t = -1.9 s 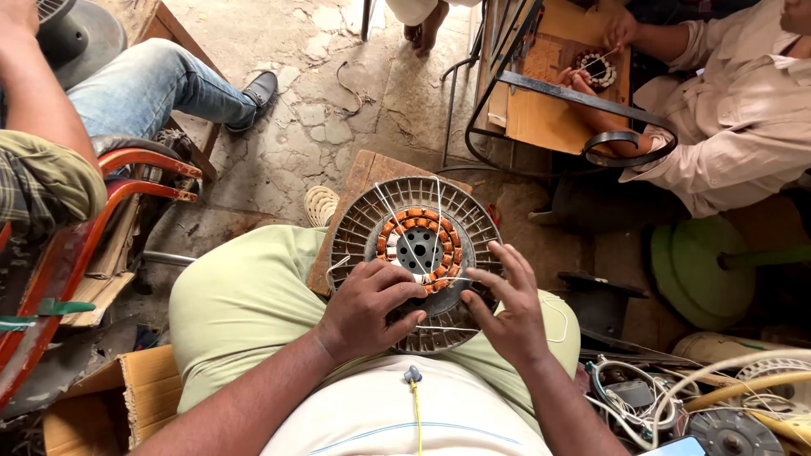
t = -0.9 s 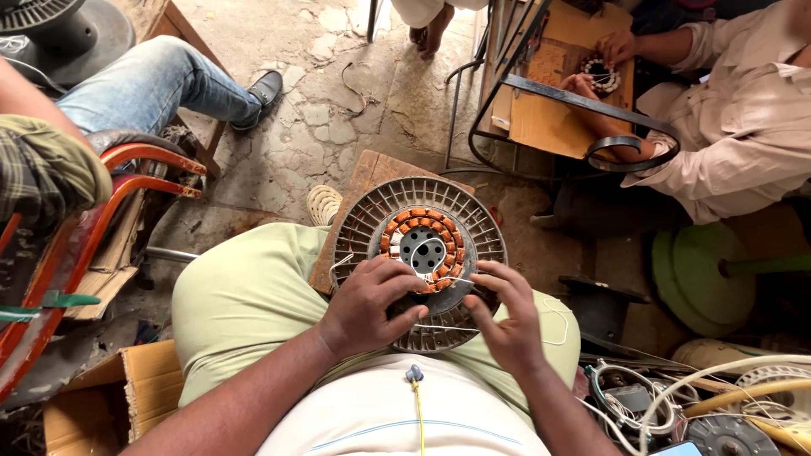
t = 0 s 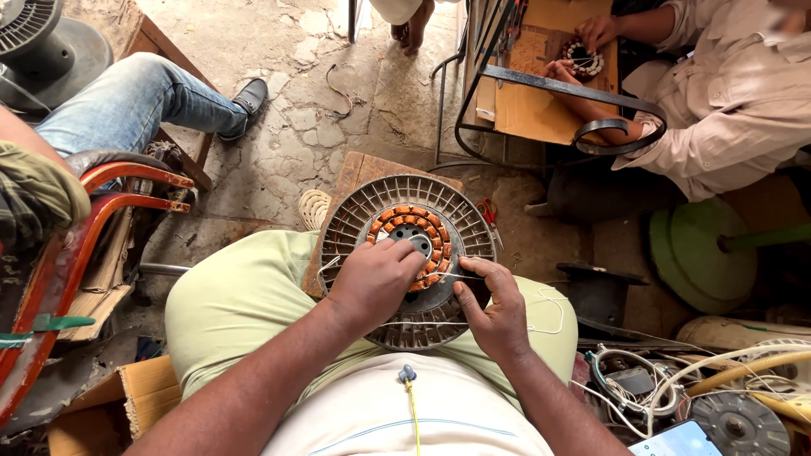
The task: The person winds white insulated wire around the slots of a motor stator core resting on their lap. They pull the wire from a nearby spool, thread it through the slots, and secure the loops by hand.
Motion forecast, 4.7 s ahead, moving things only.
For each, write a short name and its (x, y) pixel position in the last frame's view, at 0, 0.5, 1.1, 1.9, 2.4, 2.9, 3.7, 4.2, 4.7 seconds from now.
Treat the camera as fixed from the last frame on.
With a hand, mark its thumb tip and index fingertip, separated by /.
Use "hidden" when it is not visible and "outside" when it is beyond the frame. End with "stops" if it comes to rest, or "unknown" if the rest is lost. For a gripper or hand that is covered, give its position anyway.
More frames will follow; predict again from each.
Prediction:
white insulated wire: (449, 275) (447, 275) (446, 272) (444, 272) (444, 271) (445, 284) (502, 285) (456, 277) (443, 291)
left hand: (405, 274)/(414, 266) (406, 276)/(418, 265) (406, 282)/(431, 264) (397, 283)/(418, 268) (413, 271)/(419, 261) (422, 264)/(422, 257) (427, 265)/(429, 258) (424, 270)/(425, 262) (427, 274)/(419, 267)
right hand: (457, 287)/(465, 262) (455, 288)/(460, 267) (458, 288)/(462, 266) (457, 285)/(462, 263) (457, 286)/(460, 269) (466, 306)/(468, 297) (576, 301)/(578, 293) (466, 304)/(474, 273) (461, 310)/(457, 299)

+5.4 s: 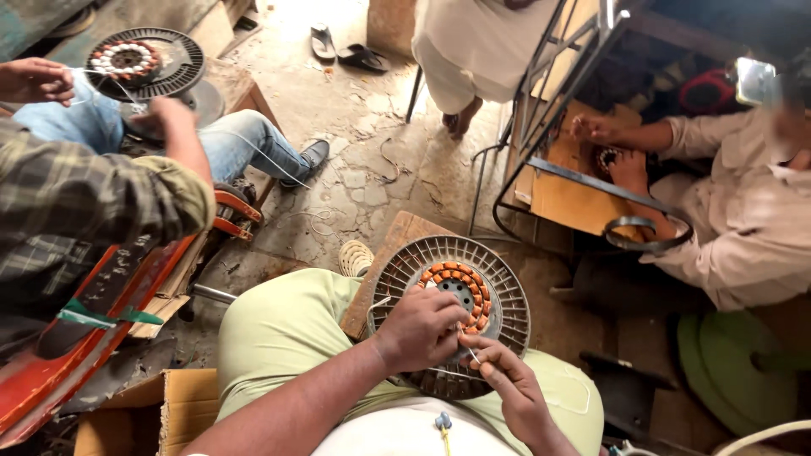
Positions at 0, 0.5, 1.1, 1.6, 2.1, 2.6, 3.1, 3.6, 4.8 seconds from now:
left hand: (459, 338)/(463, 322) (464, 348)/(465, 330) (465, 345)/(467, 331) (470, 354)/(481, 329) (468, 353)/(482, 328) (470, 354)/(486, 318) (468, 355)/(483, 317) (468, 357)/(485, 316) (474, 354)/(488, 317)

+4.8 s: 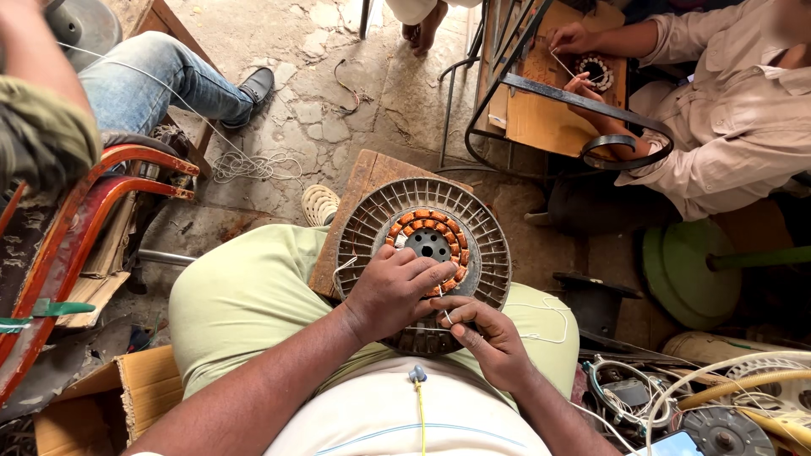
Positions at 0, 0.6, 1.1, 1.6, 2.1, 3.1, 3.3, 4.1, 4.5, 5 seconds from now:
white insulated wire: (444, 307) (440, 303) (441, 303) (439, 304) (438, 304) (444, 305) (444, 304) (439, 322) (439, 322) (417, 326)
left hand: (443, 305)/(453, 265) (437, 308)/(452, 261) (441, 305)/(452, 263) (443, 303)/(452, 263) (440, 308)/(457, 269) (441, 305)/(458, 271) (442, 306)/(456, 273) (372, 277)/(364, 242) (356, 265)/(359, 244) (386, 311)/(382, 300)
right hand: (454, 329)/(447, 327) (448, 334)/(444, 332) (456, 323)/(449, 317) (451, 332)/(446, 326) (447, 334)/(443, 329) (453, 330)/(452, 331) (452, 329)/(450, 330) (505, 329)/(520, 301) (491, 331)/(494, 308) (448, 345)/(444, 301)

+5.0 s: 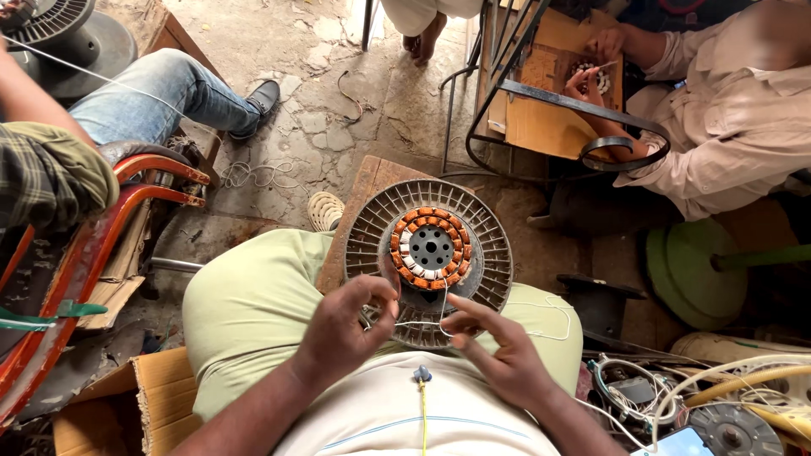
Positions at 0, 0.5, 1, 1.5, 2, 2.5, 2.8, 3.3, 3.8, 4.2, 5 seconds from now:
white insulated wire: (424, 324) (432, 332) (436, 319) (436, 321) (439, 311) (440, 316) (440, 324) (441, 322) (441, 318) (446, 303) (432, 294)
left hand: (394, 310)/(389, 299) (417, 351)/(417, 338) (423, 312)/(424, 283) (410, 314)/(425, 301) (419, 306)/(430, 291) (447, 290)/(447, 275) (449, 269)/(452, 257) (443, 257)/(441, 252) (440, 256)/(436, 252) (436, 255)/(430, 248) (436, 256)/(427, 252)
right hand: (455, 342)/(450, 300) (445, 334)/(432, 310) (441, 342)/(432, 332) (440, 355)/(432, 341) (442, 353)/(435, 340) (463, 309)/(448, 293) (470, 278)/(456, 263) (464, 279)/(467, 249) (459, 309)/(460, 290) (452, 319)/(452, 299) (422, 341)/(409, 313)

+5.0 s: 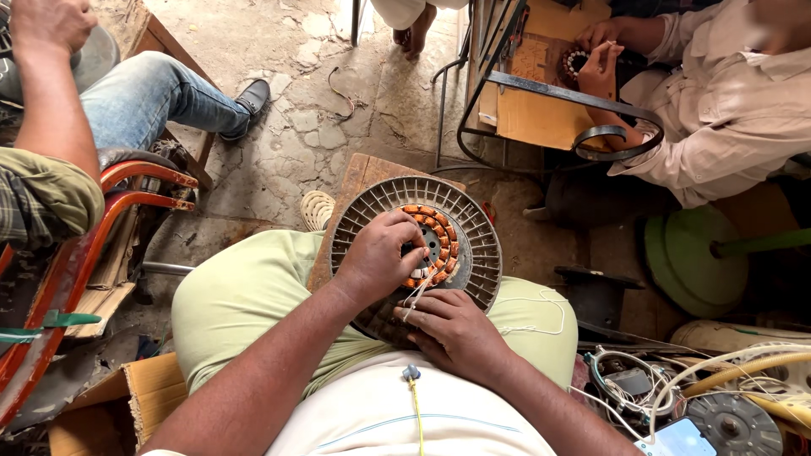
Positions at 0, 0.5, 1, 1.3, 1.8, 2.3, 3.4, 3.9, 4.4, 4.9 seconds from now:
white insulated wire: (421, 291) (419, 290) (417, 289) (448, 268) (444, 279) (428, 293) (433, 285) (435, 272) (432, 277) (446, 282)
right hand: (411, 339)/(397, 311) (412, 339)/(396, 311) (422, 334)/(401, 305) (465, 295)/(473, 277) (460, 287)/(465, 262) (442, 333)/(442, 327) (440, 291)/(435, 276) (441, 292)/(435, 282) (446, 320)/(444, 314) (472, 340)/(475, 335)

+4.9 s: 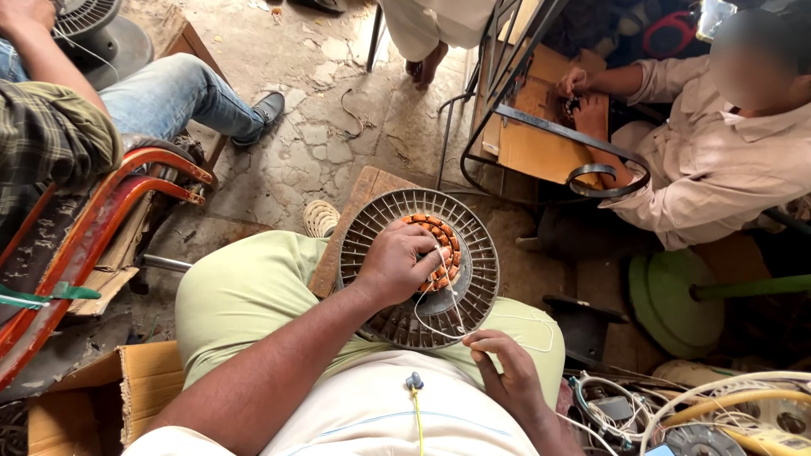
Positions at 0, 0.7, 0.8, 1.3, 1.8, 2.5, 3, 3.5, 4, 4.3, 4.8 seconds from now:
white insulated wire: (452, 294) (426, 272) (385, 273) (308, 278) (250, 300) (255, 293) (348, 314) (352, 312) (360, 318) (363, 314) (338, 303)
left hand: (443, 254)/(435, 254) (369, 216)/(382, 234) (310, 217)/(348, 213) (72, 305)/(167, 243) (9, 328)/(70, 265) (69, 369)/(132, 291) (205, 383)/(250, 317) (228, 402)/(270, 338) (256, 402)/(297, 341) (276, 410)/(321, 345) (177, 423)/(252, 340)
right hand: (472, 352)/(477, 347) (526, 374)/(527, 369) (530, 371)/(530, 366) (570, 377)/(568, 368) (631, 360)/(630, 356) (786, 397)/(780, 389) (718, 264)/(715, 256) (393, 203)/(381, 196) (435, 286)/(434, 261) (465, 311)/(469, 297) (576, 312)/(576, 313)

